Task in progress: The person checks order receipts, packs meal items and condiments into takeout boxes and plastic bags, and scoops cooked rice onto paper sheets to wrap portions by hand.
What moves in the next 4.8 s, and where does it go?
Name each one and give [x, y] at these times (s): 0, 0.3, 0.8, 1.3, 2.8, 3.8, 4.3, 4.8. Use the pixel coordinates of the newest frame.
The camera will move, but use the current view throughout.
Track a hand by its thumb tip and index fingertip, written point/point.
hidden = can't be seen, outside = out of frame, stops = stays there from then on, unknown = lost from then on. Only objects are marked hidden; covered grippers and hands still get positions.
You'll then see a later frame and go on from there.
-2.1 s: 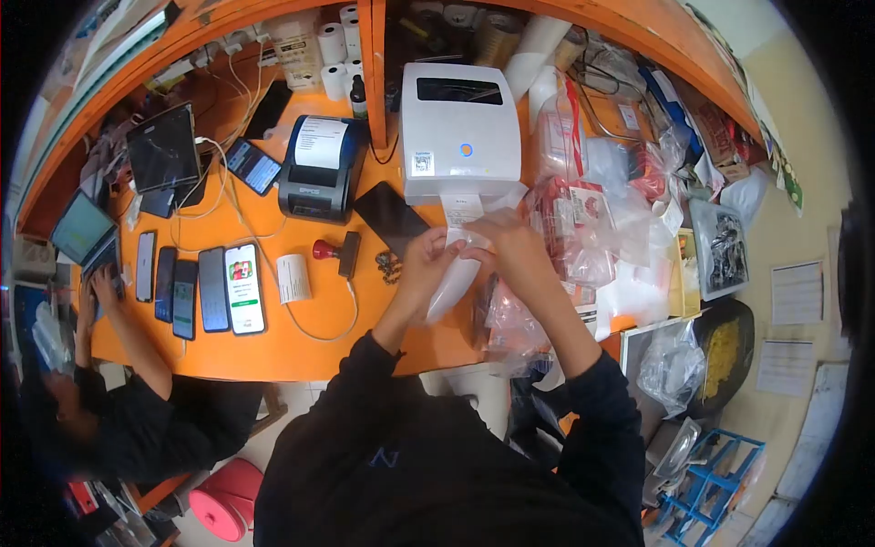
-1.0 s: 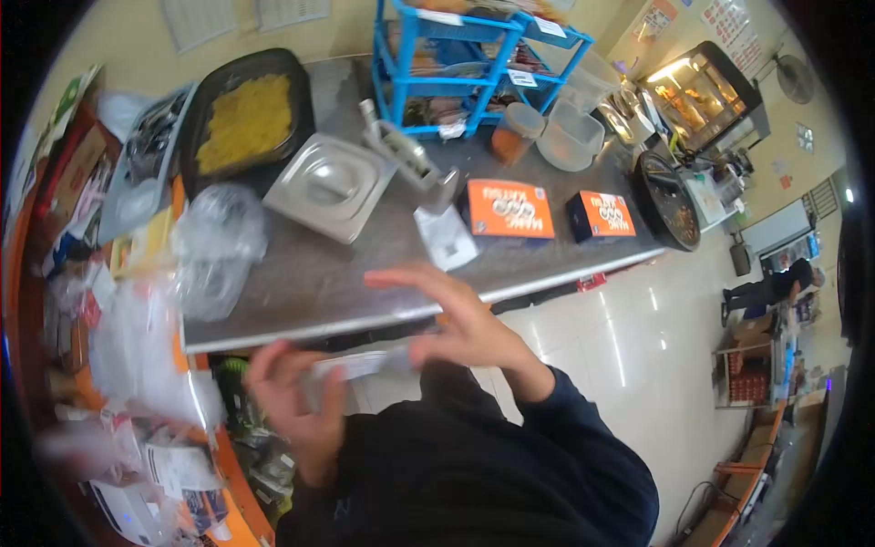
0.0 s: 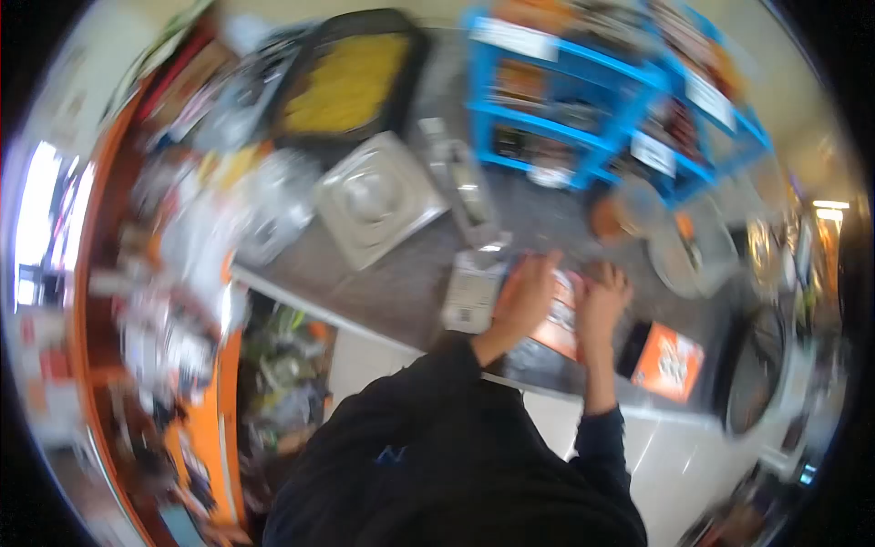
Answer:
orange and blue takeout box: [551, 309] [540, 297] [268, 209] [270, 231] hidden hidden hidden hidden
second orange and blue takeout box: [663, 361] [663, 361] [663, 361] [663, 361] [223, 219] [238, 214] [276, 209] [276, 209]
clear plastic bag: [275, 205] [275, 205] [271, 211] [201, 206] [225, 213] [204, 212] [248, 224] [258, 225]
left hand: [549, 279]/[549, 255] [330, 253]/[309, 234] [235, 213]/[231, 202] [158, 210]/[160, 208] [159, 237]/[168, 220] [154, 229]/[146, 227] [240, 237]/[253, 212] [246, 238]/[248, 193]
right hand: [574, 279]/[583, 273] [529, 338]/[542, 269] [234, 255]/[250, 173] [259, 249]/[236, 218] [207, 260]/[188, 192] [175, 220]/[184, 183] [202, 236]/[196, 182] [219, 230]/[222, 213]

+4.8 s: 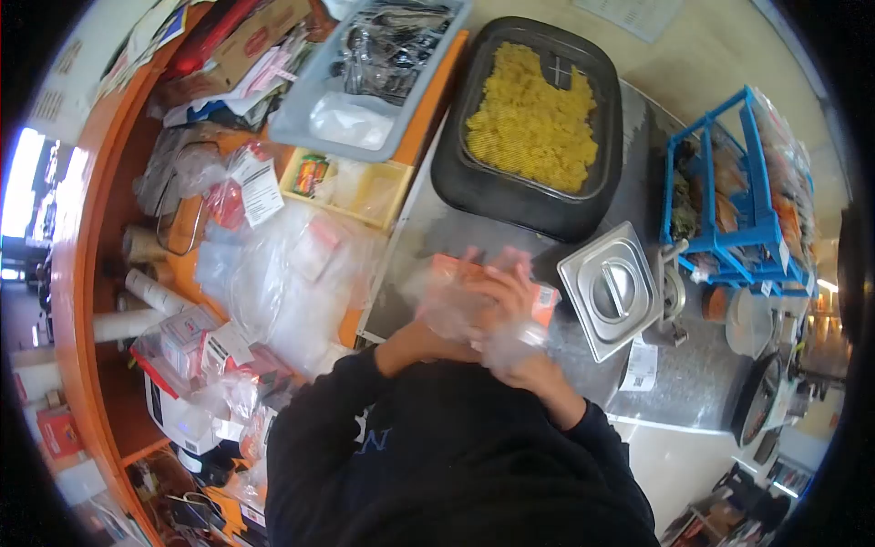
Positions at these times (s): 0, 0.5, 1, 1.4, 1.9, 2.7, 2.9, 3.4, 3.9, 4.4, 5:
second orange and blue takeout box: [492, 294] [492, 294] [492, 294] [492, 294] [492, 294] [492, 294] [492, 294] [492, 294] [472, 262] [458, 269] [458, 269]
clear plastic bag: [479, 309] [463, 322] [452, 301] [470, 265] [480, 280] [435, 276] [433, 275] [437, 291] [470, 264] [453, 276] [453, 276]
white label backing strip: hidden hidden hidden hidden hidden hidden hidden hidden hidden [252, 447] [240, 460]
left hand: [495, 340]/[511, 282] [474, 370]/[482, 341] [459, 340]/[463, 321] [487, 296]/[488, 279] [489, 320]/[468, 290] [445, 288]/[444, 279] [446, 287]/[442, 278] [453, 307]/[448, 285] [386, 336]/[348, 311] [237, 444]/[227, 437] [226, 447]/[221, 438]
right hand: [469, 338]/[467, 310] [373, 195]/[380, 193] [380, 180]/[384, 178] [532, 318]/[535, 315] [460, 321]/[466, 320] [455, 301]/[458, 297] [450, 301]/[455, 298] [460, 290]/[461, 292] [503, 252]/[496, 243] [216, 477]/[210, 473] [216, 438]/[210, 438]

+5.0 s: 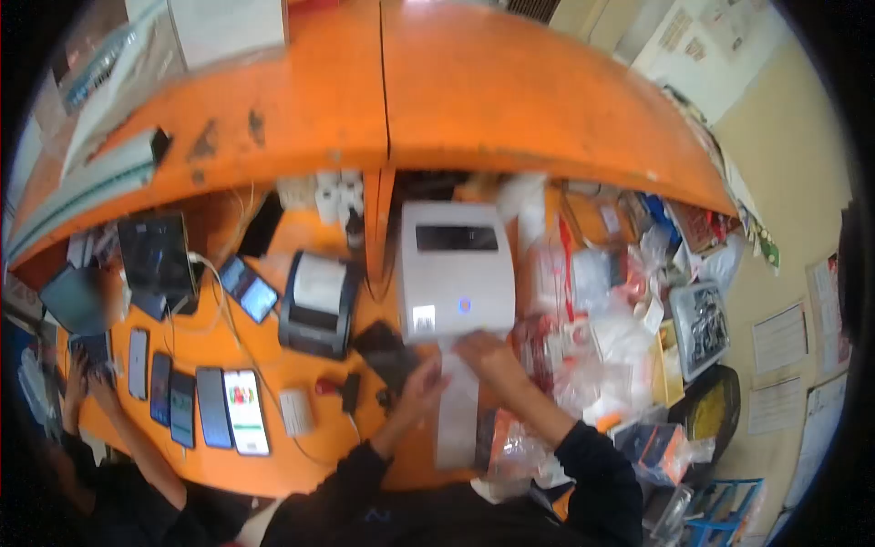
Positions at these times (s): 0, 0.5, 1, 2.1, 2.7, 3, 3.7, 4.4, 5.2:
printed order receipt: outside outside outside outside [668, 506] [662, 475] [658, 483] stops
second small white sticker label: hidden [465, 343] outside outside hidden hidden hidden hidden hidden
left hand: [451, 376]/[453, 361] [440, 382]/[438, 368] outside/[628, 542] outside [687, 497]/[685, 495] [675, 471]/[686, 445] [674, 479]/[684, 476] [672, 479]/[692, 464] [668, 484]/[688, 472]
right hand: [467, 361]/[458, 351] [493, 348]/[493, 344] outside outside [681, 502]/[687, 502] [676, 469]/[680, 468] outside outside [639, 510]/[641, 511]

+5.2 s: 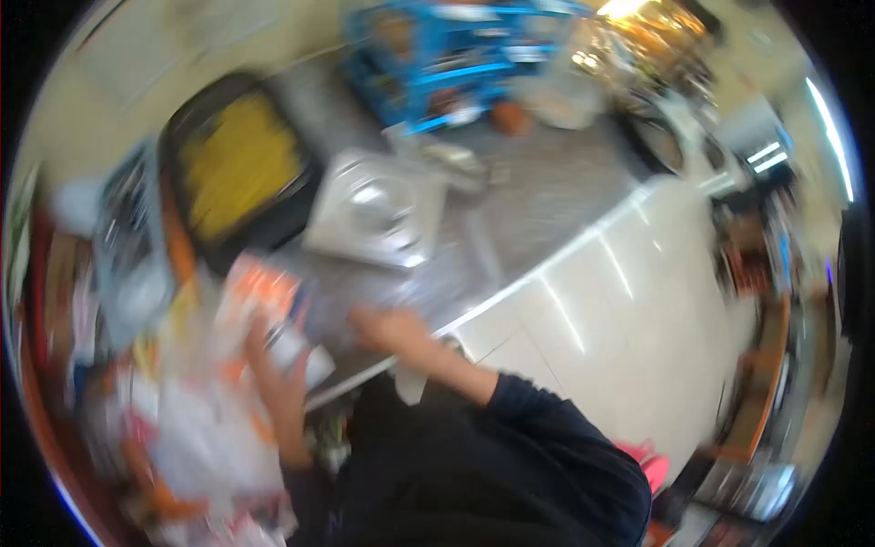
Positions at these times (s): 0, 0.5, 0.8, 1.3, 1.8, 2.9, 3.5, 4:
round steel pot lid: hidden [704, 94] [704, 94] [704, 94] [704, 94] [723, 91] [717, 104] [711, 104]
left hand: [298, 352]/[263, 321] [700, 293]/[709, 288] [721, 273]/[730, 268] [748, 201]/[749, 198] [733, 127]/[734, 124] [727, 91]/[726, 88] [723, 103]/[723, 98] [711, 117]/[710, 110]
right hand: [367, 335]/[369, 322] [672, 309]/[675, 303] [684, 281]/[682, 284] [657, 314]/[652, 324] [729, 202]/[727, 204] [713, 114]/[713, 111] [722, 113]/[719, 112] [715, 110]/[710, 116]

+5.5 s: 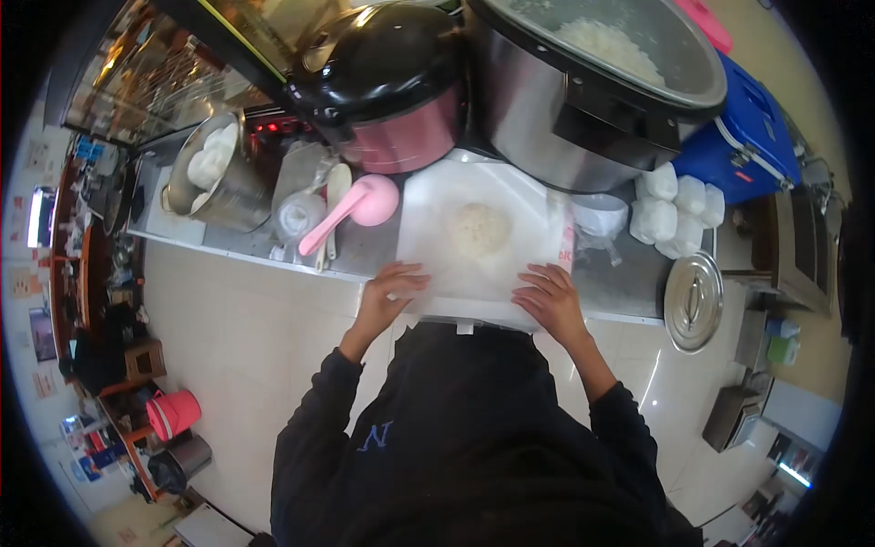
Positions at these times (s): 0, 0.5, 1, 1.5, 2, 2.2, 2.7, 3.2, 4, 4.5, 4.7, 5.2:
white wrapping paper sheet: [474, 246] [471, 250] [473, 255] [468, 242] [472, 230] [470, 227] [470, 230] [465, 240] [469, 241] [477, 234] [479, 230] [480, 227]
left hand: [415, 293]/[424, 283] [410, 274]/[419, 268] [402, 251]/[401, 253] [392, 264]/[389, 258] [401, 210]/[407, 209] [431, 188]/[427, 184] [458, 312]/[469, 278] [483, 304]/[474, 253] [450, 275]/[464, 242] [440, 244]/[442, 239] [447, 230]/[447, 228] [450, 218]/[448, 201]
right hand: [518, 304]/[517, 286] [523, 302]/[517, 287] [535, 255]/[534, 258] [465, 277]/[466, 240] [450, 275]/[455, 234] [468, 241]/[470, 206] [479, 203]/[486, 190] [480, 242]/[470, 222] [467, 259]/[467, 228] [508, 250]/[511, 244] [504, 236]/[511, 227] [505, 225]/[505, 207]

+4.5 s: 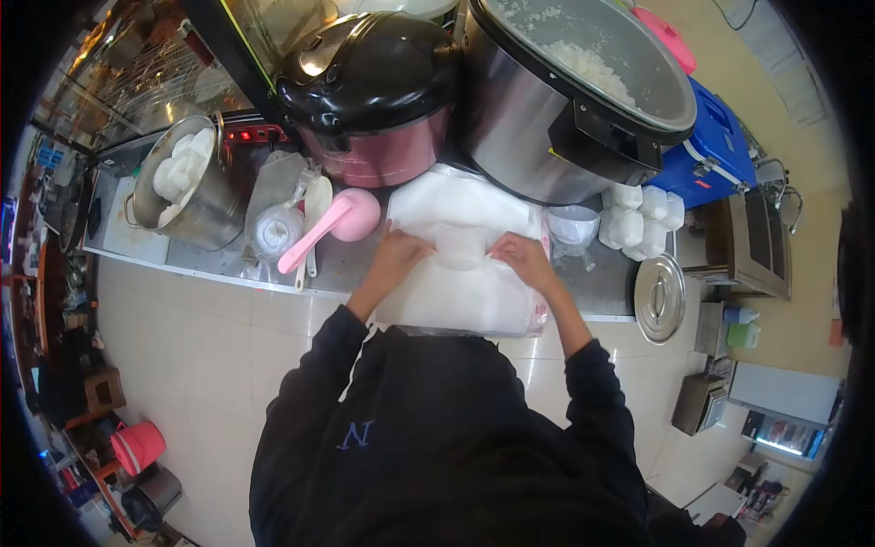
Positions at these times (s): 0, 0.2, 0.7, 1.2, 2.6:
white wrapping paper sheet: [459, 248] [460, 243] [460, 241] [461, 253] [411, 263]
left hand: [427, 257]/[429, 253] [432, 244]/[432, 241] [433, 232]/[432, 216] [436, 260]/[437, 252] [406, 268]/[414, 248]
right hand: [493, 261]/[495, 255] [487, 248]/[494, 239] [486, 238]/[486, 220] [487, 267]/[485, 244] [402, 276]/[425, 231]

